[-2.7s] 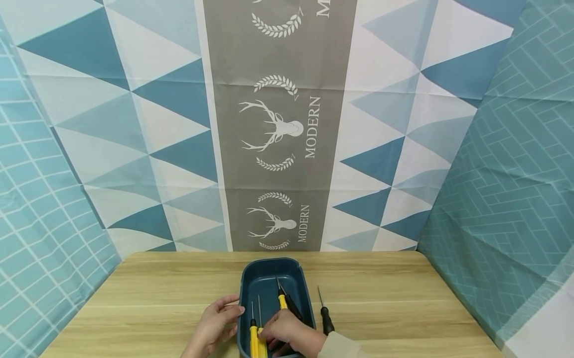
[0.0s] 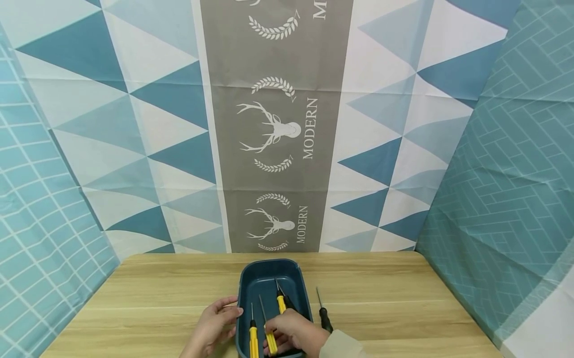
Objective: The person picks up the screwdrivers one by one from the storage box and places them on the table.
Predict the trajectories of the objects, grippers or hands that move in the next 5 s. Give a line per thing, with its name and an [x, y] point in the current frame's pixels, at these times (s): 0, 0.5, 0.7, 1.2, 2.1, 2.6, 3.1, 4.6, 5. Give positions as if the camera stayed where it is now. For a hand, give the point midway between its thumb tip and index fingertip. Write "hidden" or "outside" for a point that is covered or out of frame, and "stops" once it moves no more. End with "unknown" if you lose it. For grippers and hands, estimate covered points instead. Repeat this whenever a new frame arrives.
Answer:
yellow-handled screwdriver: [268, 330] [268, 328] [269, 325] [271, 318] [276, 310] [279, 310] [282, 308] [300, 298] [303, 298]
right hand: [262, 341] [261, 342] [262, 339] [264, 330] [268, 318] [272, 318] [274, 316] [293, 305] [296, 304]

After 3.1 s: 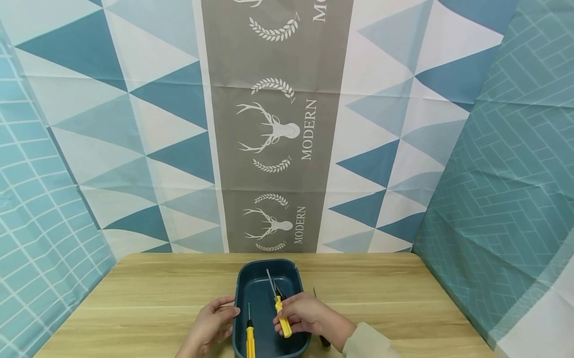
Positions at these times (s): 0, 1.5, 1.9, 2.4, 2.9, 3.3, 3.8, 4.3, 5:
yellow-handled screwdriver: [280, 307] [297, 298] [301, 298] [305, 297] [309, 298] [313, 298] [317, 300] [320, 300] [330, 304]
right hand: [272, 316] [290, 305] [294, 304] [299, 303] [302, 303] [306, 303] [310, 306] [315, 306] [323, 310]

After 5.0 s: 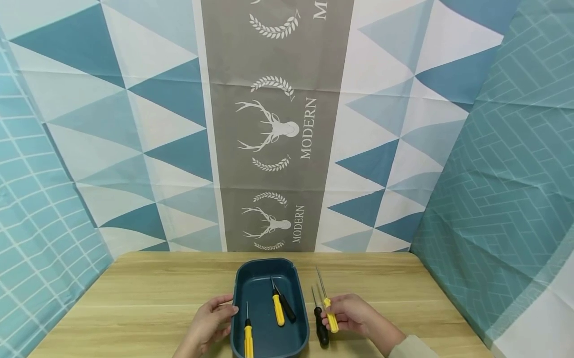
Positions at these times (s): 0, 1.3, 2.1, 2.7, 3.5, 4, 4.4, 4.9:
yellow-handled screwdriver: [328, 303] [337, 312] [336, 315] [334, 315] stops
right hand: [322, 310] [330, 320] stops

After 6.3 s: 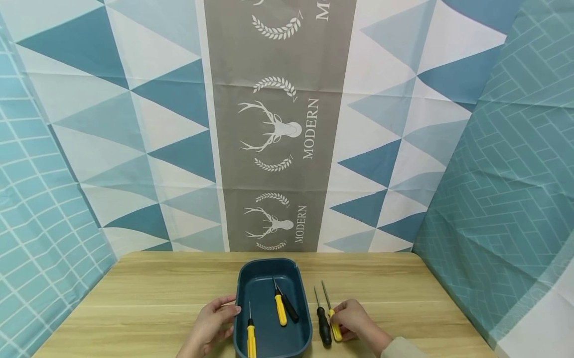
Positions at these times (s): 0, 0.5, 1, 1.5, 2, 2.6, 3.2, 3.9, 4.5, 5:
right hand: [330, 323] [330, 323] [336, 313] [335, 301] [327, 297] [316, 298] [307, 299] [301, 300] [295, 302] [292, 302]

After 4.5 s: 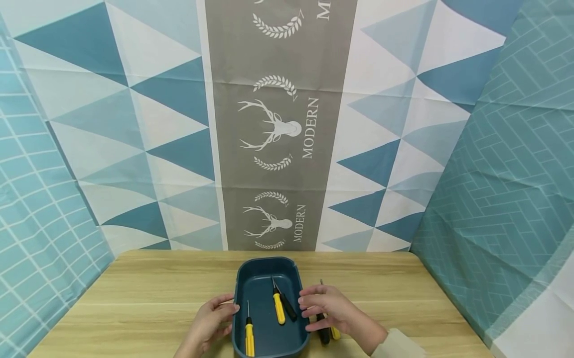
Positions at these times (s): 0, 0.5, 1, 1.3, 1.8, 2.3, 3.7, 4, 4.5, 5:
right hand: [294, 301] [291, 301] [285, 302] [279, 305] [268, 309] [265, 311] [260, 313] [259, 315] [254, 319] [253, 320]

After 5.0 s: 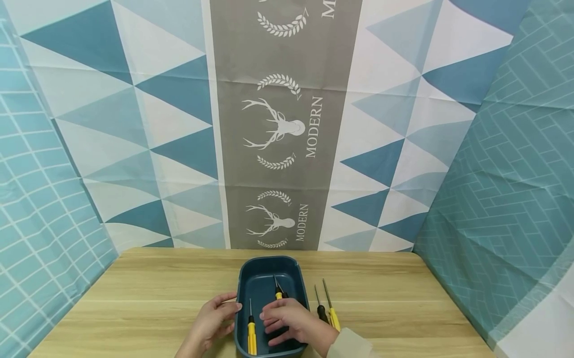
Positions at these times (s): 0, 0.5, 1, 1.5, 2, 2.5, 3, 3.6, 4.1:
right hand: [256, 319] [253, 320] [250, 324] [249, 325] [248, 328] [246, 328] stops

